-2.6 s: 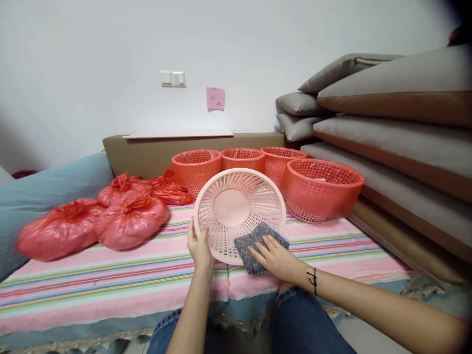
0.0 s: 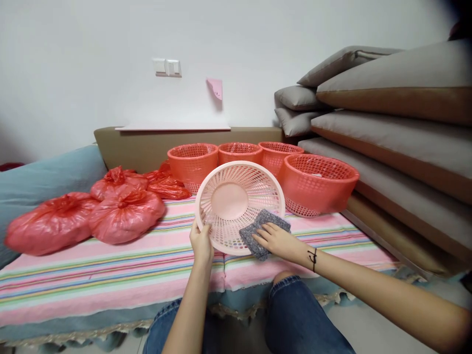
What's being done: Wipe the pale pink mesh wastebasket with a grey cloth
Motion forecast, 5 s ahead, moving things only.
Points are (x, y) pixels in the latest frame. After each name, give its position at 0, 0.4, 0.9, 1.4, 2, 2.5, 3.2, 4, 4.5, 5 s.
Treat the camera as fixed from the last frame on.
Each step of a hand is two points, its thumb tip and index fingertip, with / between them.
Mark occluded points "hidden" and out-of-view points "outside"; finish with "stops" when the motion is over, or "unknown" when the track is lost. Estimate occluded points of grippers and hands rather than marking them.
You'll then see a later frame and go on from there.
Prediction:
grey cloth: (262, 234) (245, 243) (253, 234) (268, 233) (240, 241) (253, 234) (256, 234) (256, 235) (260, 236) (238, 239)
right hand: (263, 239)/(252, 235) (246, 247)/(234, 238) (253, 242)/(243, 235) (268, 242)/(257, 235) (241, 247)/(232, 236) (253, 239)/(242, 232) (259, 241)/(247, 236) (257, 241)/(246, 234) (263, 242)/(254, 236) (242, 244)/(232, 236)

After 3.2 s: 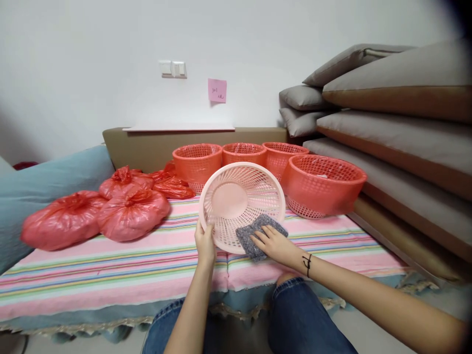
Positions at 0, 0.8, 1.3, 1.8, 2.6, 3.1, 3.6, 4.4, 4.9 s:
pale pink mesh wastebasket: (243, 203) (245, 204) (244, 208) (243, 201) (251, 206) (251, 202) (255, 205) (259, 208) (266, 214)
grey cloth: (259, 235) (259, 236) (263, 237) (241, 239) (252, 241) (254, 235) (234, 232) (259, 243) (234, 226)
right hand: (262, 241)/(250, 236) (260, 241)/(249, 234) (266, 243)/(257, 237) (245, 244)/(235, 236) (257, 244)/(246, 238) (259, 242)/(247, 234) (242, 244)/(232, 229) (263, 255)/(246, 242) (232, 230)/(231, 212)

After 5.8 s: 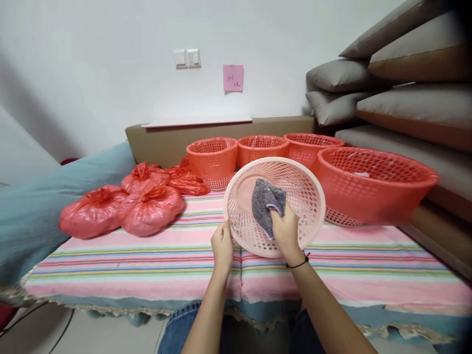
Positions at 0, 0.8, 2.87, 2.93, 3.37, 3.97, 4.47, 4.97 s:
pale pink mesh wastebasket: (274, 205) (265, 200) (273, 209) (272, 208) (274, 209) (290, 216) (292, 215) (273, 210)
grey cloth: (267, 205) (246, 233) (233, 234) (235, 238) (303, 247) (257, 214) (264, 208) (266, 254)
left hand: (229, 218)/(233, 229) (224, 216)/(226, 226) (228, 224)/(227, 225) (228, 222)/(227, 227) (228, 219)/(229, 226) (243, 225)/(244, 229) (246, 226)/(249, 229) (229, 223)/(228, 228)
right hand: (267, 207)/(264, 198) (260, 246)/(241, 236) (248, 258)/(226, 227) (251, 258)/(227, 232) (301, 258)/(281, 249) (253, 211)/(255, 203) (259, 201)/(259, 192) (275, 263)/(251, 251)

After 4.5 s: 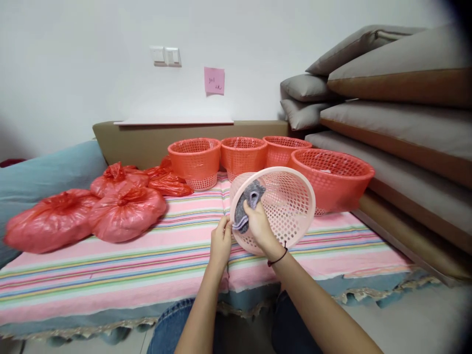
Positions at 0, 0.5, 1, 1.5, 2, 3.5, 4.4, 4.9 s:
pale pink mesh wastebasket: (272, 208) (256, 205) (255, 205) (245, 199) (251, 203) (271, 239) (263, 231) (275, 242)
grey cloth: (248, 204) (251, 247) (274, 238) (255, 243) (264, 242) (269, 298) (271, 233) (237, 254)
left hand: (232, 222)/(235, 225) (216, 220)/(215, 226) (213, 216)/(213, 220) (228, 228)/(226, 218) (225, 230)/(220, 216) (249, 285)/(235, 267) (229, 261)/(217, 250) (231, 267)/(224, 252)
right hand: (243, 197)/(243, 189) (259, 253)/(237, 246) (276, 242)/(258, 242) (257, 247)/(240, 243) (267, 243)/(251, 239) (279, 304)/(256, 287) (290, 249)/(266, 225) (237, 267)/(227, 254)

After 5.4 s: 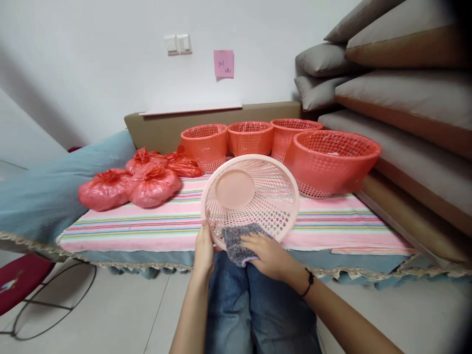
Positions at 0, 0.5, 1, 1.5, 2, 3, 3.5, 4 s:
pale pink mesh wastebasket: (250, 204) (252, 202) (244, 203) (255, 204) (253, 207) (256, 196) (258, 202) (257, 197)
grey cloth: (243, 243) (249, 207) (252, 240) (242, 233) (241, 241) (247, 230) (238, 227) (223, 219)
left hand: (205, 216)/(209, 211) (209, 215)/(213, 212) (199, 214)/(212, 216) (211, 212)/(221, 214) (205, 211)/(212, 208) (225, 213)/(230, 224) (217, 217)/(217, 214) (216, 216)/(217, 220)
right hand: (250, 256)/(235, 247) (248, 210)/(241, 200) (263, 252)/(243, 253) (244, 239)/(235, 220) (250, 255)/(232, 241) (249, 244)/(237, 225) (244, 236)/(235, 219) (230, 235)/(213, 214)

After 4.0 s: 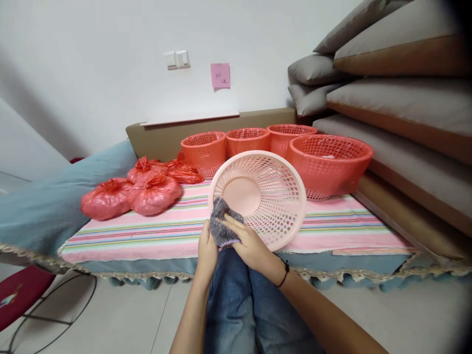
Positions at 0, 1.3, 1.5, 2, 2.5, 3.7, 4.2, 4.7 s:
pale pink mesh wastebasket: (257, 201) (247, 204) (249, 204) (247, 197) (256, 208) (256, 204) (257, 204) (262, 210)
grey cloth: (224, 223) (246, 246) (260, 246) (241, 241) (250, 241) (228, 229) (284, 231) (254, 235)
left hand: (217, 221)/(218, 225) (206, 226)/(209, 234) (205, 223)/(208, 232) (216, 226)/(222, 234) (214, 222)/(218, 236) stops
right hand: (231, 239)/(214, 219) (263, 257)/(236, 258) (275, 257)/(250, 258) (251, 248)/(229, 238) (263, 246)/(242, 235) (239, 242)/(218, 227) (291, 239)/(282, 245) (262, 235)/(249, 226)

